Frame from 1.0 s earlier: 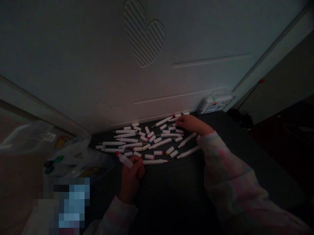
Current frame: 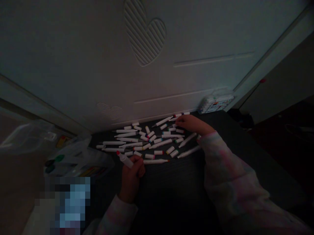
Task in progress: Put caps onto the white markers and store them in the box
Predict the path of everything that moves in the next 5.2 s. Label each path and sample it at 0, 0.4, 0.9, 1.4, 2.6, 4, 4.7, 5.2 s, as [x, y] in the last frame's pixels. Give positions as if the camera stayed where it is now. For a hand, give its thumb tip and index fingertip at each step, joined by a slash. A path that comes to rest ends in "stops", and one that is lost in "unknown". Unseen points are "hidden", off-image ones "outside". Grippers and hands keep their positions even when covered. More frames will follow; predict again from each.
white marker with pink tip: [127, 161] [128, 161] [128, 161] [146, 149] [177, 113] [200, 101] [185, 105] [184, 105]
white cap with yellow end: hidden hidden hidden hidden hidden [155, 121] [146, 119] [151, 123]
left hand: [143, 158]/[140, 166] [144, 158]/[140, 166] [144, 159]/[141, 166] [153, 168]/[154, 165] [137, 138]/[139, 138] [153, 125]/[154, 120] [147, 125]/[149, 115] [151, 127]/[152, 120]
right hand: [175, 125]/[174, 124] [176, 121]/[173, 123] [160, 134]/[157, 130] [140, 148]/[142, 151] [172, 105]/[171, 109] [186, 100]/[188, 104] [175, 107]/[177, 109] [173, 108]/[176, 110]

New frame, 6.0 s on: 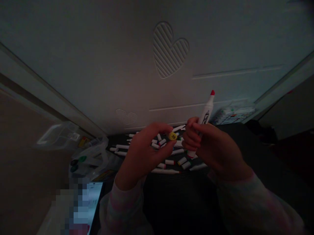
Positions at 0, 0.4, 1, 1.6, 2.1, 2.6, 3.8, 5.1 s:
white marker with pink tip: [203, 123] [204, 122] [206, 122] [209, 121] [216, 122] [230, 119] [224, 117] [218, 118]
white cap with yellow end: [173, 136] [168, 132] [148, 132] [149, 135] stops
left hand: [172, 140]/[173, 133] [166, 135]/[168, 128] [147, 134]/[150, 131] [140, 131]/[139, 130] [139, 132]/[135, 131] [136, 142]/[138, 141] [144, 140]/[143, 140] [139, 138]/[138, 137]
right hand: [192, 125]/[193, 127] [192, 124]/[194, 127] [193, 124]/[195, 126] [196, 124]/[199, 125] [201, 124]/[204, 125] [212, 122]/[216, 126] [207, 121]/[211, 124] [201, 121]/[206, 125]

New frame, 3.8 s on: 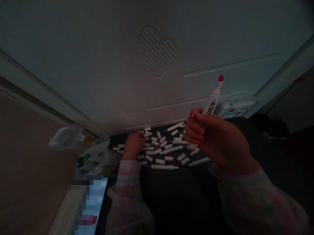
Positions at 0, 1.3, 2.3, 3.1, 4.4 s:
white marker with pink tip: [209, 111] [204, 112] [202, 113] stops
right hand: [194, 116]/[197, 118] [190, 116]/[194, 120] [188, 117]/[191, 121] stops

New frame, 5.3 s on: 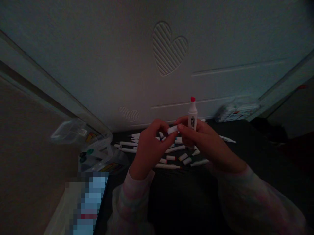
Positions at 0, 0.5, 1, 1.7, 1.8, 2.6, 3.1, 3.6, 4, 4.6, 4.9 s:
white marker with pink tip: [192, 123] [193, 120] [201, 120] [207, 127] [207, 127] [208, 124] [201, 129] [197, 132] [195, 135] [192, 136] [191, 135]
white cap with purple end: [172, 130] [179, 134] [176, 139] [185, 147] [186, 147] [182, 150] [183, 152] [188, 156] stops
left hand: [175, 134]/[168, 133] [181, 140]/[179, 133] [179, 146]/[180, 141] [186, 151]/[188, 147] [187, 153]/[187, 148] [188, 152]/[179, 152] [185, 147]/[179, 157] [194, 149]/[186, 158] stops
right hand: [177, 126]/[176, 126] [177, 127]/[177, 130] [195, 109]/[195, 116] [204, 103]/[212, 117] [205, 104]/[212, 117] [209, 104]/[209, 114] [199, 113]/[201, 113] [192, 111]/[194, 121] [193, 112]/[188, 126] [189, 115]/[186, 131] [191, 116]/[187, 132]

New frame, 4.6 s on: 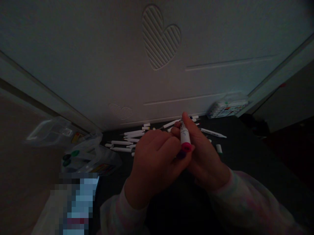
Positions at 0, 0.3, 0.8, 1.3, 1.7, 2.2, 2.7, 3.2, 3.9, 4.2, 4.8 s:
white marker with pink tip: [185, 133] [184, 132] [183, 134] [182, 135] [183, 135] [181, 137] [178, 137] [178, 138] [212, 112] [231, 100] [239, 96]
white cap with purple end: [181, 154] [180, 153] [179, 154] [175, 153] [176, 154] [171, 154] [173, 158] [174, 160] [155, 141] [171, 149] [171, 150]
left hand: [187, 145]/[178, 155] [188, 145]/[177, 156] [190, 145]/[177, 157] [184, 146]/[172, 156] [183, 147]/[176, 156] [179, 147]/[166, 159] [182, 147]/[167, 162] [181, 148]/[168, 163] [161, 140]/[152, 144] [174, 152]/[174, 151] [168, 151]/[170, 150]
right hand: [183, 112]/[179, 128] [184, 113]/[180, 129] [180, 115]/[180, 130] [175, 121]/[184, 135] [176, 118]/[181, 130] [178, 122]/[176, 127] [178, 125]/[173, 129] [177, 128]/[169, 128] [206, 106]/[208, 105] [228, 96]/[238, 102] [234, 93]/[244, 97]

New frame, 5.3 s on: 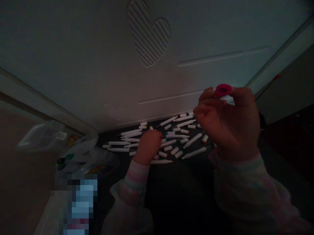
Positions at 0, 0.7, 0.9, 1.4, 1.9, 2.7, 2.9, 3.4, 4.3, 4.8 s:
white marker with pink tip: [222, 92] [211, 96] [199, 107] [185, 120] [183, 122] [180, 129] [179, 129] [179, 131] [173, 136] [177, 133]
white cap with blue end: hidden [168, 133] [176, 134] [174, 138] [172, 140] [170, 141] [170, 142] [170, 144] [167, 156] [168, 151]
left hand: [160, 138]/[160, 141] [167, 136]/[167, 134] [171, 140]/[173, 134] [173, 141]/[172, 136] [171, 141]/[170, 137] [171, 143]/[170, 142] [172, 145]/[170, 143] [175, 144]/[171, 142] [183, 148]/[162, 166] [186, 145]/[167, 156]
right hand: [222, 88]/[234, 93] [213, 91]/[224, 92] [201, 99]/[205, 97] [188, 112]/[184, 109] [186, 114]/[181, 110] [178, 120]/[170, 117] [177, 119]/[169, 116] [176, 120]/[168, 119] [170, 125]/[162, 125] [173, 121]/[165, 121]

